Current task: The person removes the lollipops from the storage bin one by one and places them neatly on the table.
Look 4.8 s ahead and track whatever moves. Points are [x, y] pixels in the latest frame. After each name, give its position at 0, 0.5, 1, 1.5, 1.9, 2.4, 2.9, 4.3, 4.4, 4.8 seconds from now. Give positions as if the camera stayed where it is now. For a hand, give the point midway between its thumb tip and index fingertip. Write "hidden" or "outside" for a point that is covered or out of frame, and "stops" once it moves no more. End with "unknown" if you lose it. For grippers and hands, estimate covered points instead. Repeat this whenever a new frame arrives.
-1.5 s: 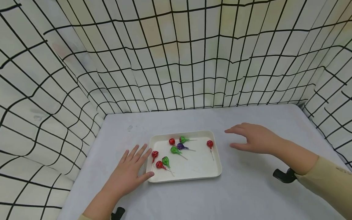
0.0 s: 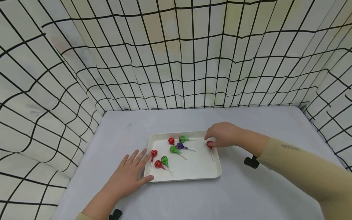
red lollipop: [210, 145] [210, 145] [208, 144] [209, 144] [208, 143] [208, 137] [218, 133] [233, 142] stops
right hand: [201, 143] [201, 144] [200, 145] [200, 146] [199, 143] [201, 138] [210, 133] [225, 142] stops

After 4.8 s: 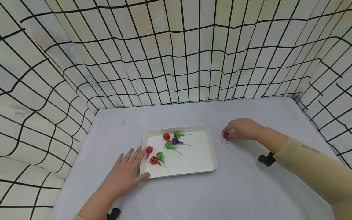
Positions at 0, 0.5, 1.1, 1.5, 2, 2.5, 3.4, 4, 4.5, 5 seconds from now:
purple lollipop: [175, 141] [175, 141] [175, 141] [175, 141] [175, 141] [175, 141] [175, 141] [177, 140] [178, 135] [192, 124]
right hand: [218, 136] [217, 134] [208, 127] [192, 128] [179, 135] [171, 140] [169, 143] [170, 142] [171, 137] [184, 126]

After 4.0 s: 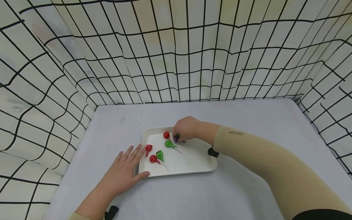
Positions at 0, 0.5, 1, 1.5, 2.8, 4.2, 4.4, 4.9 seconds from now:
purple lollipop: [177, 139] [178, 133] [193, 124] [223, 127] [237, 135] [237, 135] [237, 135] [235, 134]
right hand: [170, 141] [172, 136] [185, 125] [216, 128] [229, 133] [229, 135] [229, 135] [226, 134]

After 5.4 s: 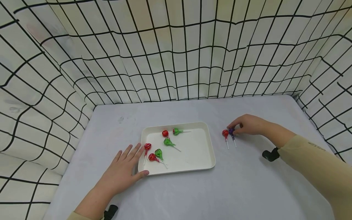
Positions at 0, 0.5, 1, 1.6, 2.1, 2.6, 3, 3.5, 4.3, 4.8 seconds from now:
right hand: [223, 131] [223, 130] [221, 128] [203, 124] [178, 129] [167, 137] [162, 141] [160, 144] [161, 145] [161, 142]

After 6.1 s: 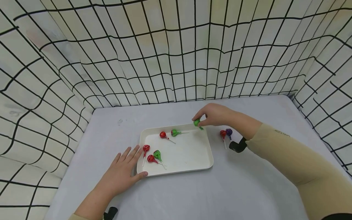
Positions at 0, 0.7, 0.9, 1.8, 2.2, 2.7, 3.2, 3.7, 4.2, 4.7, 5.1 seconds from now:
green lollipop: [197, 123] [235, 125] [238, 127] [235, 131] stops
right hand: [189, 124] [226, 126] [229, 127] [226, 131] [226, 131] [226, 128] [220, 125] [201, 125] [175, 130] [165, 137] [156, 146]

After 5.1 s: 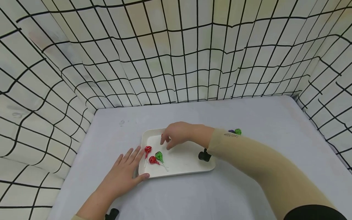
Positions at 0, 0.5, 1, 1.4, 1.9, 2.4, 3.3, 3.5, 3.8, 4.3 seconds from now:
green lollipop: [159, 156] [159, 156] [159, 156] [159, 156] [159, 155] [160, 153] [165, 145] [169, 142] [177, 138] [195, 133]
right hand: [158, 147] [151, 155] [150, 157] [150, 158] [152, 158] [152, 157] [157, 147] [161, 144] [169, 140] [186, 134]

